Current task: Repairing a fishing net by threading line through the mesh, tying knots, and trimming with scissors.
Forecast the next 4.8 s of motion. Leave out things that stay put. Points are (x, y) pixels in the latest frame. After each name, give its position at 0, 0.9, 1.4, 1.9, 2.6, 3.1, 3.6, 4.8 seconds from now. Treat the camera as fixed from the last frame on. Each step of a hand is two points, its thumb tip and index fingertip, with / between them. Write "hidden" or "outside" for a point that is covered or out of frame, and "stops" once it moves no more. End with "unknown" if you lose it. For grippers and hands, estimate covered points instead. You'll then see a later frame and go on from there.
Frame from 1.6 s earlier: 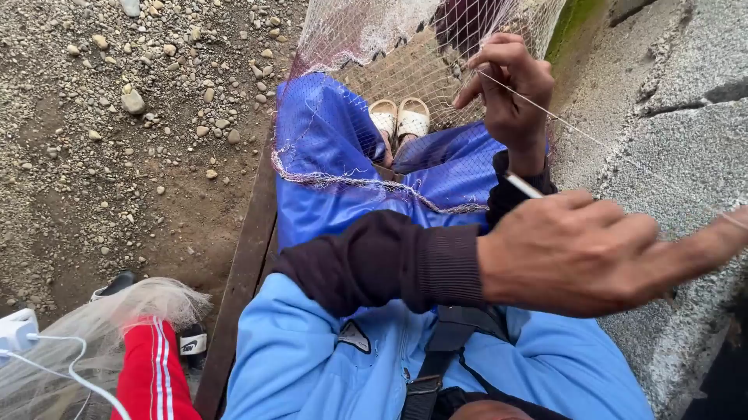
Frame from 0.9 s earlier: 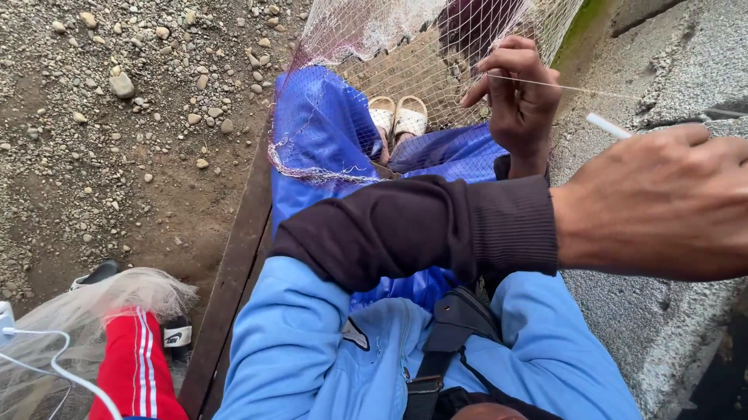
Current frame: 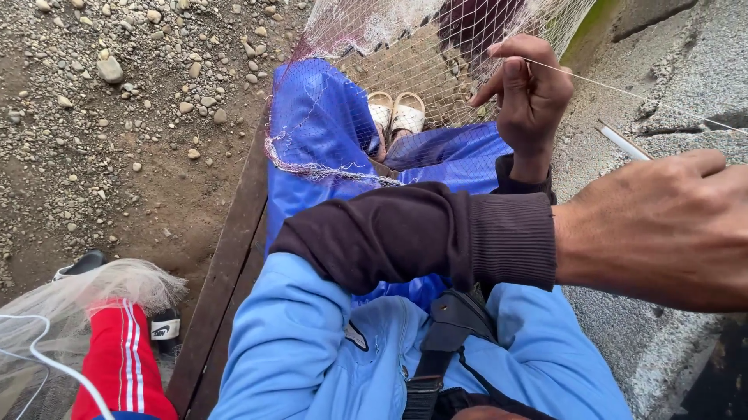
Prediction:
white mesh fishing net: (418, 70) (407, 67) (419, 66) (420, 64) (462, 80) (471, 82) (475, 80) (431, 56)
slim netting needle with twine: (640, 156) (649, 171) (612, 211) (590, 223) (423, 28) (444, 24) (462, 32) (487, 72)
left hand: outside/(711, 270) outside/(724, 286) outside/(710, 312) (723, 294)/outside (482, 38)/(508, 6) (505, 34)/(501, 38) (500, 47)/(492, 51) (536, 101)/(543, 93)
right hand: (513, 58)/(495, 55) (498, 54)/(496, 54) (521, 59)/(499, 53) (525, 48)/(515, 53) (526, 46)/(517, 51) (527, 57)/(520, 61) (527, 63)/(519, 66) (509, 74)/(514, 70)

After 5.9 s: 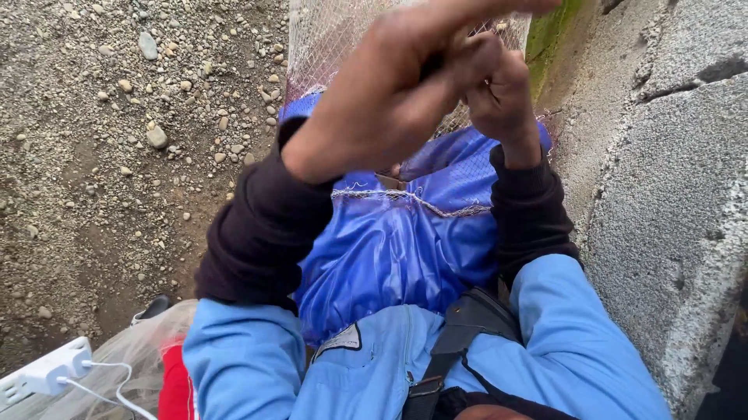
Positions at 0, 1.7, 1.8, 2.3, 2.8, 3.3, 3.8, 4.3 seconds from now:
white mesh fishing net: (374, 70) (376, 68) (401, 81) (407, 89) (409, 91) (414, 91) stops
slim netting needle with twine: hidden hidden hidden (489, 246) (457, 240) hidden hidden hidden
left hand: (492, 54)/(510, 37) (703, 6)/(660, 41) (664, 130)/(740, 72) (551, 276)/(575, 266) (508, 267)/(524, 256) (503, 220)/(496, 193) (424, 77)/(419, 76) (399, 89)/(400, 93)
right hand: (465, 63)/(453, 59) (474, 52)/(462, 51) (486, 45)/(470, 42) (448, 71)/(465, 60) (444, 55)/(451, 43) (459, 51)/(459, 54) (454, 73)/(456, 73) (454, 74)/(456, 80)

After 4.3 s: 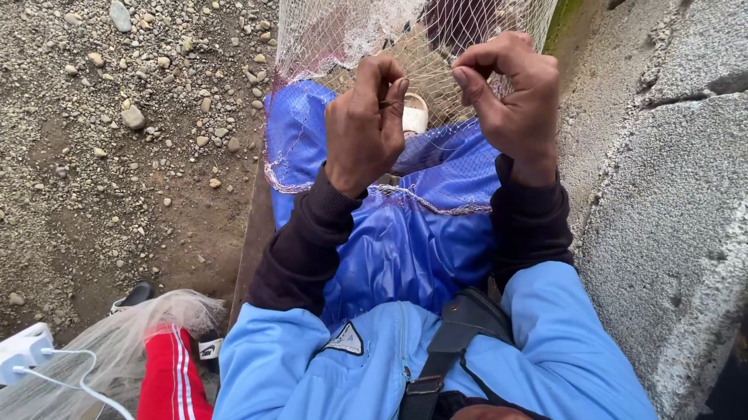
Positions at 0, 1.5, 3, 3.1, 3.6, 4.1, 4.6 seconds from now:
slim netting needle with twine: hidden (373, 62) (396, 232) (391, 257) (394, 300) (384, 314) (372, 314)
left hand: (397, 80)/(398, 84) (399, 57)/(416, 56) (429, 230)/(455, 208) (426, 252)/(464, 238) (418, 317)/(480, 292) (393, 356)/(469, 319) (408, 330)/(450, 351)
right hand: (457, 65)/(459, 72) (476, 63)/(482, 65) (465, 52)/(472, 59) (464, 52)/(471, 58) (463, 45)/(468, 51) (456, 41)/(467, 46) (448, 39)/(455, 55)

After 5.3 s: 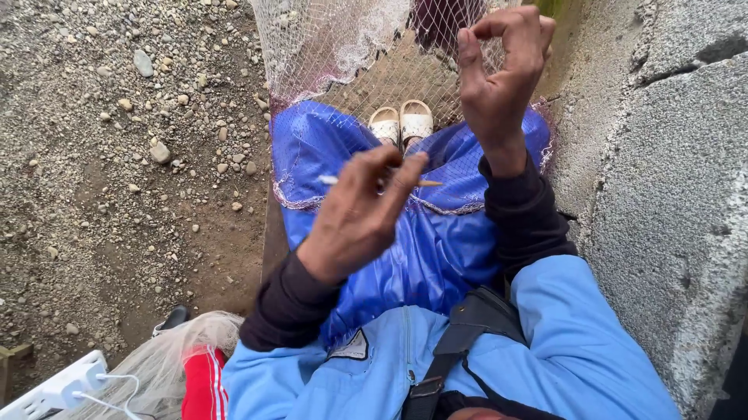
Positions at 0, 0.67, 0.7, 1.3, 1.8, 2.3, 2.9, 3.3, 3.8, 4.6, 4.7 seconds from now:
white mesh fishing net: (400, 87) (428, 80) (428, 79) (428, 77) (402, 80) (397, 86) (391, 93) stops
slim netting needle with twine: (381, 182) (358, 34) (358, 33) (389, 32) (444, 228) (400, 204) (448, 224) (464, 236) (391, 229) stops
left hand: (390, 178)/(418, 155) (396, 22)/(405, 25) (395, 20)/(406, 24) (445, 48)/(476, 49) (495, 231)/(504, 228) (428, 200)/(431, 170) (475, 232)/(473, 197) (496, 256)/(492, 211) (410, 212)/(394, 185) (414, 225)/(416, 196) (416, 227)/(418, 196)
right hand: (469, 29)/(478, 38) (498, 53)/(504, 64) (497, 55)/(504, 64) (496, 54)/(507, 60) (497, 48)/(510, 52) (486, 39)/(495, 47) (553, 117)/(531, 124) (611, 122)/(575, 128) (476, 85)/(468, 82) (448, 64)/(448, 31) (444, 63)/(439, 29)

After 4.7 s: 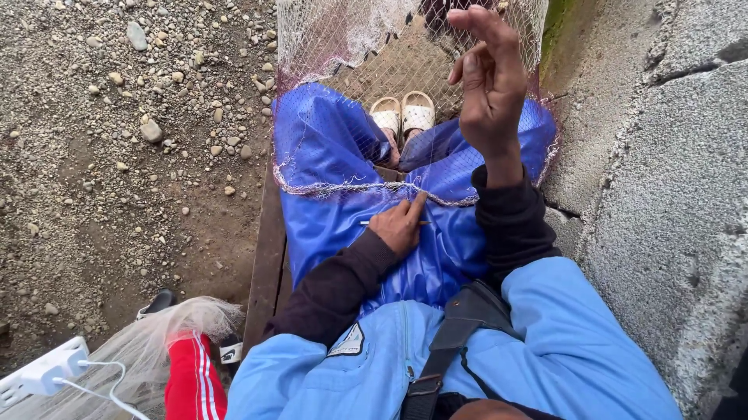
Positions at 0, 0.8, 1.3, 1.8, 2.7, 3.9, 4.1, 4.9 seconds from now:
white mesh fishing net: (409, 77) (415, 79) (415, 81) (413, 81) (415, 81) (422, 53) (419, 49) (413, 74)
slim netting needle with twine: (393, 223) (408, 231) (399, 234) (401, 235) (413, 251) (443, 70) (447, 67) (524, 133)
left hand: (419, 222)/(423, 190) (428, 230)/(452, 213) (413, 227)/(433, 206) (414, 235)/(443, 213) (434, 257)/(462, 238) (433, 78)/(440, 63) (439, 74)/(444, 55) (581, 235)/(584, 226)
right hand: (471, 52)/(472, 15) (462, 37)/(467, 20) (453, 31)/(468, 16) (453, 51)/(460, 43) (473, 42)/(469, 40) (474, 62)/(477, 56) (469, 66)/(474, 60) (466, 58)/(471, 52)

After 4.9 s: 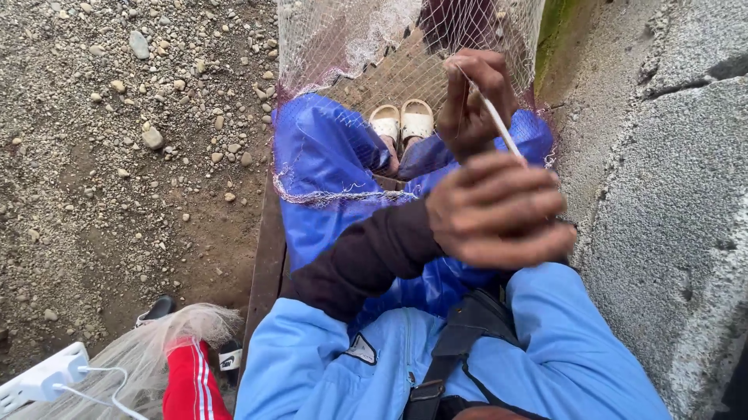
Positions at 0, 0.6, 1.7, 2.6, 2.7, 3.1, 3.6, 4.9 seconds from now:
slim netting needle with twine: (510, 142) (401, 121) hidden (369, 212) (369, 212) (370, 210) (396, 235) (479, 259)
left hand: (566, 242)/(569, 234) (451, 117)/(439, 113) (414, 212)/(420, 184) (389, 199)/(405, 166) (386, 195)/(401, 163) (389, 194)/(405, 164) (427, 228)/(450, 214) (512, 254)/(552, 251)
right hand: (455, 69)/(460, 63) (458, 70)/(457, 63) (451, 49)/(451, 45) (436, 47)/(436, 49) (435, 47)/(435, 50) (437, 51)/(435, 49) (455, 44)/(449, 41) (446, 60)/(449, 49)

